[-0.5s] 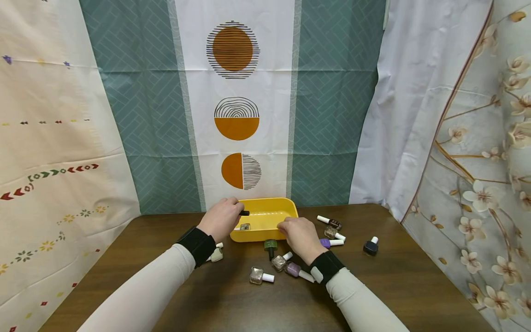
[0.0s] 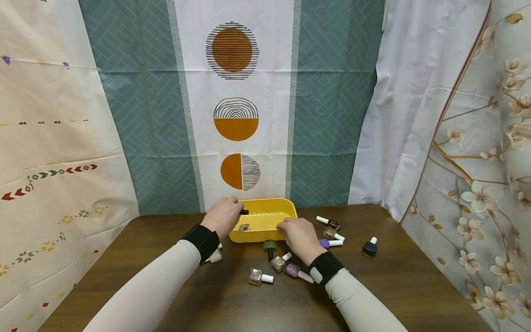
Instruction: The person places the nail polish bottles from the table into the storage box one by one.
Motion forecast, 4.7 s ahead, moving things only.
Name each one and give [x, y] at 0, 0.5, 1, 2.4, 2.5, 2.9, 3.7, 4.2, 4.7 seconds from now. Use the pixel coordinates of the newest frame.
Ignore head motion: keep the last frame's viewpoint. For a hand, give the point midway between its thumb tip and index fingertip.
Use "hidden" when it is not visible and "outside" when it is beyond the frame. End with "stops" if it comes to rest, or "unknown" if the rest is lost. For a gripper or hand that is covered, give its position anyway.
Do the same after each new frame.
nail polish bottle with black cap: [242, 212] [245, 212] [246, 215] [246, 222] [246, 222] [246, 223] [246, 222] [245, 222] [242, 224]
left hand: [238, 214] [241, 214] [242, 217] [241, 223] [242, 224] [242, 225] [242, 227] [241, 225] [244, 217]

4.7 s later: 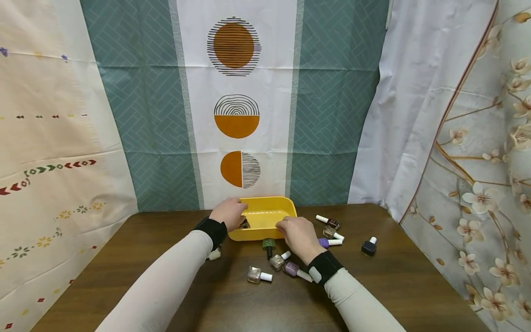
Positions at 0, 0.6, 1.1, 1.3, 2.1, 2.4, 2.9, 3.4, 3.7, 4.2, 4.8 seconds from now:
left hand: [243, 215] [244, 211] [244, 214] [243, 215] [236, 226] [232, 232] [223, 242] [220, 251] [219, 254] stops

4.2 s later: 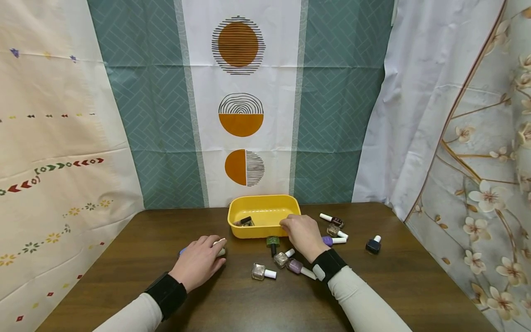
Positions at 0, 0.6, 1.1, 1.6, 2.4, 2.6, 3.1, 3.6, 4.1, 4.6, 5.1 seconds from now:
pale cream nail polish bottle: [222, 252] [222, 252] [221, 255] [221, 258] [222, 259] [222, 259] [222, 254] [223, 247] [225, 238] [227, 231] [231, 224]
left hand: [223, 252] [222, 254] [221, 256] [220, 257] [220, 259] [220, 258] [222, 253] [222, 248] [225, 240] [226, 234] [230, 226]

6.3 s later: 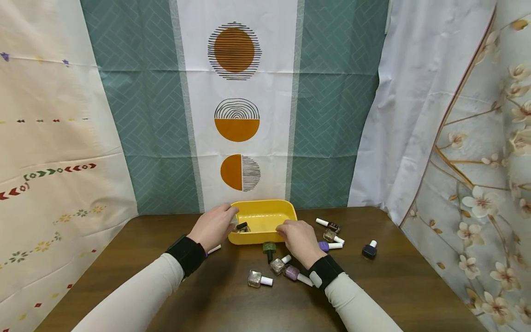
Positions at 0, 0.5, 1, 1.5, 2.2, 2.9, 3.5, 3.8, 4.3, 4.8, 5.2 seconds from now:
left hand: [234, 220] [242, 220] [245, 225] [245, 228] [241, 225] [241, 218] [239, 220] [236, 222] [226, 230] [220, 235] unknown

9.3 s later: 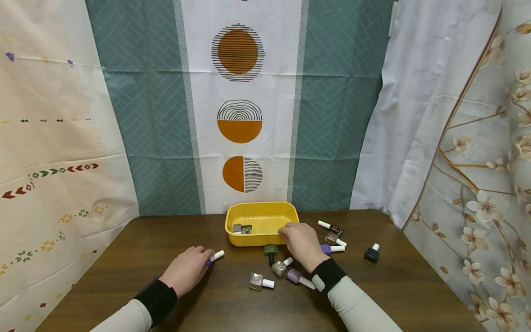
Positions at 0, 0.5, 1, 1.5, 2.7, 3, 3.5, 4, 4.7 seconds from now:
purple nail polish bottle with white cap: [212, 258] [213, 256] [217, 251] [222, 243] [234, 224] [237, 220] [241, 219] [242, 216] [247, 216]
left hand: [207, 265] [209, 261] [213, 257] [218, 249] [229, 230] [233, 227] [236, 224] [237, 223] [243, 221]

